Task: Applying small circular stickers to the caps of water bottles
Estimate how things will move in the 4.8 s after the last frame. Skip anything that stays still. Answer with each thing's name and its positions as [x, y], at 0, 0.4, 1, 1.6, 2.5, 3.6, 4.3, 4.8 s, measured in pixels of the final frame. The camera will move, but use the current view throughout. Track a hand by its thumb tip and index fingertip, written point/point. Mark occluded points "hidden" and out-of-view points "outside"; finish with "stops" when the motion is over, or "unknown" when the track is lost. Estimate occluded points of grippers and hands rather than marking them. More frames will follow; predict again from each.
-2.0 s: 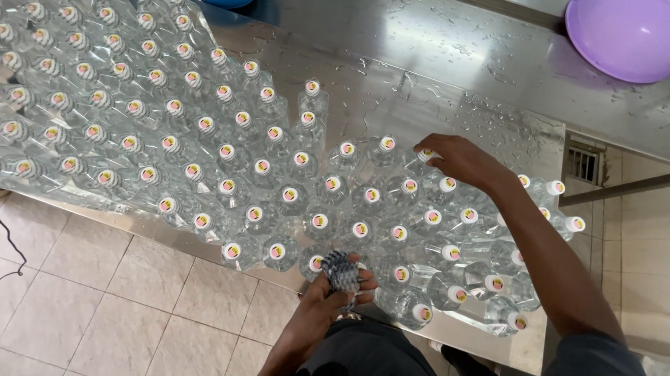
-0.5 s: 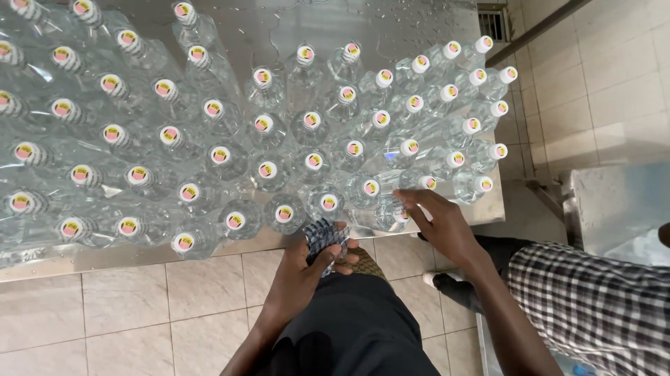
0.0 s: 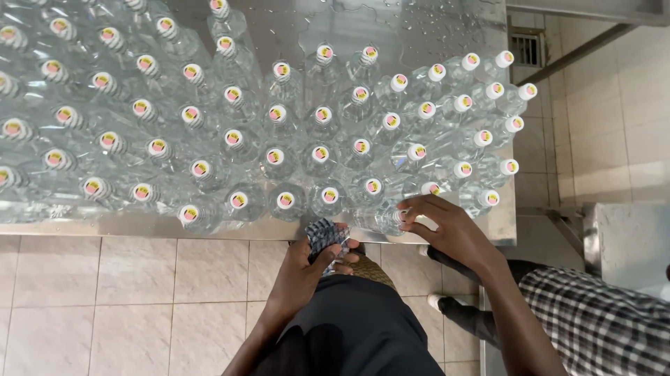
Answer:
bundle of patterned plastic cap seals: [326, 241] [354, 250] [402, 259] [385, 238] [374, 224] [393, 207] [375, 209] [366, 212]
clear printed cap seal: hidden hidden [420, 251] [421, 234] [436, 191] stops
left hand: [338, 244]/[346, 228] [389, 245]/[348, 228] [426, 264]/[414, 240] [397, 238]/[406, 220] [384, 233]/[390, 209] [406, 210]/[398, 187] [393, 212]/[394, 195] [382, 216]/[384, 199]
right hand: [405, 230]/[406, 227] [401, 227]/[395, 209] [428, 264]/[426, 251] [426, 226]/[419, 208] [444, 206]/[431, 189] [450, 216]/[428, 189] [424, 143]/[408, 134] [429, 152]/[416, 141]

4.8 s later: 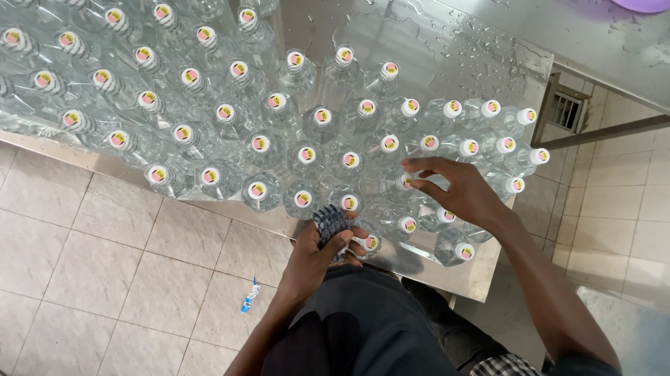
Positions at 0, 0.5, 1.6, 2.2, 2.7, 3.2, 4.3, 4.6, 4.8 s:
bundle of patterned plastic cap seals: [332, 225] [337, 227] [352, 225] [333, 224] [322, 229] [331, 224] [345, 234] [330, 236] [329, 236]
clear printed cap seal: hidden hidden [374, 225] [382, 166] [388, 140] stops
left hand: [345, 234]/[355, 217] [352, 241]/[358, 215] [365, 232]/[370, 220] [346, 228]/[356, 210] [332, 232]/[349, 230] [341, 225]/[354, 220] [360, 237]/[372, 227] [345, 237]/[357, 227] [344, 235]/[357, 227]
right hand: [413, 184]/[403, 169] [411, 192]/[404, 178] [375, 226]/[368, 206] [390, 169]/[381, 157] [399, 149]/[389, 141] [392, 152]/[395, 144] [419, 116]/[423, 101] [412, 97]/[402, 91] [411, 120]/[409, 107]

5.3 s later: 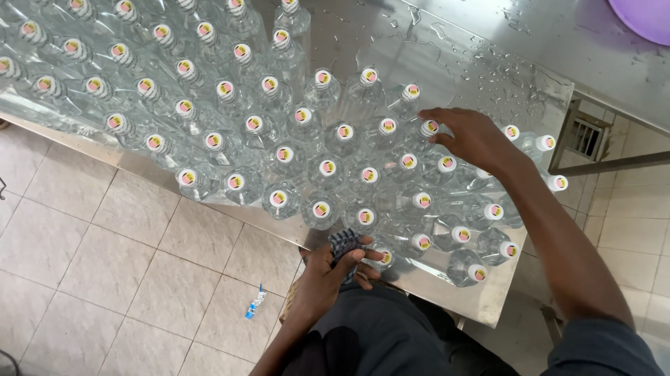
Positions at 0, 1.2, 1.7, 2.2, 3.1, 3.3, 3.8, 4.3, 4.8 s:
bundle of patterned plastic cap seals: [347, 249] [346, 294] [337, 326] [336, 310] [371, 302] [365, 291] [362, 273] [383, 269] [384, 269]
clear printed cap seal: hidden hidden hidden hidden [389, 302] [430, 255] [447, 150] stops
left hand: [360, 249]/[373, 241] [356, 269]/[374, 274] [351, 315]/[376, 319] [342, 324]/[363, 309] [374, 311]/[390, 291] [379, 294]/[397, 284] [375, 272]/[387, 255] [396, 269]/[407, 252] [398, 268]/[408, 251]
right hand: [432, 140]/[420, 115] [361, 285]/[342, 251] [359, 314]/[334, 280] [355, 317]/[337, 284] [398, 307]/[396, 288] [439, 259]/[433, 246] [455, 148]/[447, 140] [452, 142]/[450, 135] [451, 141]/[444, 134]

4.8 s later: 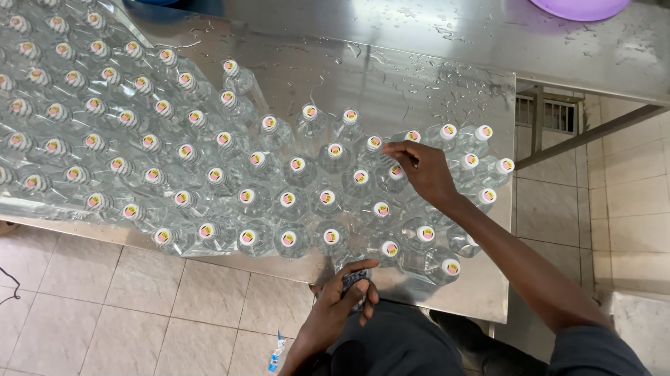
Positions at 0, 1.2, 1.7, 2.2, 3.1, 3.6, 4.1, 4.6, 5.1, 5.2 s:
bundle of patterned plastic cap seals: [355, 284] [350, 281] [366, 274] [359, 278] [361, 275] [386, 273] [410, 295] [384, 287] stops
clear printed cap seal: hidden hidden [382, 263] [398, 167] [408, 135] stops
clear printed cap seal: hidden hidden hidden hidden hidden hidden [428, 292] [425, 230] stops
left hand: [366, 280]/[377, 263] [359, 288]/[366, 257] [377, 277]/[382, 253] [372, 275]/[377, 250] [375, 272]/[377, 250] [392, 276]/[398, 250] [419, 296]/[429, 281] [394, 285]/[404, 272] stops
right hand: [394, 153]/[386, 148] [400, 181]/[389, 160] [375, 278]/[368, 256] [406, 166]/[399, 156] [411, 148]/[397, 126] [407, 210]/[396, 190] [428, 290]/[423, 276] [431, 232]/[415, 220] [430, 242]/[424, 238] [430, 242]/[421, 229]

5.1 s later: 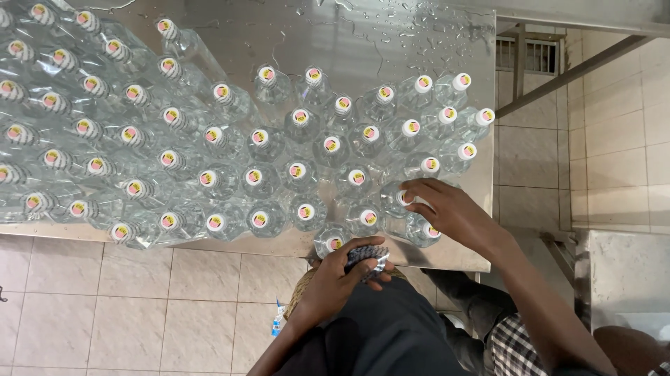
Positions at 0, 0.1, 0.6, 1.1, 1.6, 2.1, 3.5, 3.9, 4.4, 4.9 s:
bundle of patterned plastic cap seals: [367, 259] [368, 258] [380, 253] [364, 250] [352, 245] [360, 248] [345, 248] [349, 247] [352, 246] [373, 247]
clear printed cap seal: hidden hidden [398, 251] [430, 163] stops
left hand: [375, 258]/[386, 240] [378, 257]/[387, 238] [397, 255]/[400, 238] [381, 244]/[388, 238] [366, 242]/[372, 229] [366, 252]/[376, 226] [357, 240]/[366, 226] [361, 240]/[370, 229] [361, 248]/[364, 219] [389, 243]/[397, 227]
right hand: [411, 206]/[405, 202] [410, 206]/[401, 193] [395, 260]/[392, 248] [438, 163]/[432, 150] [434, 178]/[431, 164] [433, 176]/[428, 156] [419, 121]/[406, 113] [415, 135]/[409, 115] [413, 144]/[396, 115] [384, 237]/[371, 221]

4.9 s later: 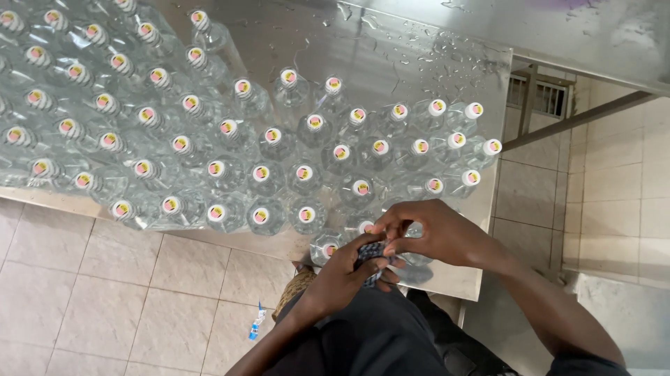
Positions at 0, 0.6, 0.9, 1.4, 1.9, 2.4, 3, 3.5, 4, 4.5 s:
bundle of patterned plastic cap seals: [371, 259] [359, 255] [356, 252] [358, 252] [353, 258] [367, 264] [382, 290] [349, 307] [340, 317] [385, 300]
clear printed cap seal: [384, 242] [433, 94] [437, 104] stops
clear printed cap seal: hidden hidden hidden hidden hidden hidden [401, 292] [427, 245] [428, 249] [430, 251]
left hand: [387, 256]/[396, 242] [369, 245]/[378, 227] [365, 241]/[373, 226] [365, 259]/[371, 225] [360, 261]/[367, 229] [374, 261]/[383, 243] [397, 294]/[405, 283] [364, 302]/[376, 290] [356, 313]/[370, 300] [394, 302]/[406, 288]
right hand: [383, 250]/[372, 233] [436, 92]/[426, 79] [443, 109]/[435, 99] [437, 117]/[431, 96] [438, 124]/[426, 101] [434, 140]/[427, 99] [406, 293]/[405, 272] [437, 247]/[426, 233] [424, 259]/[431, 242] [425, 264]/[426, 236]

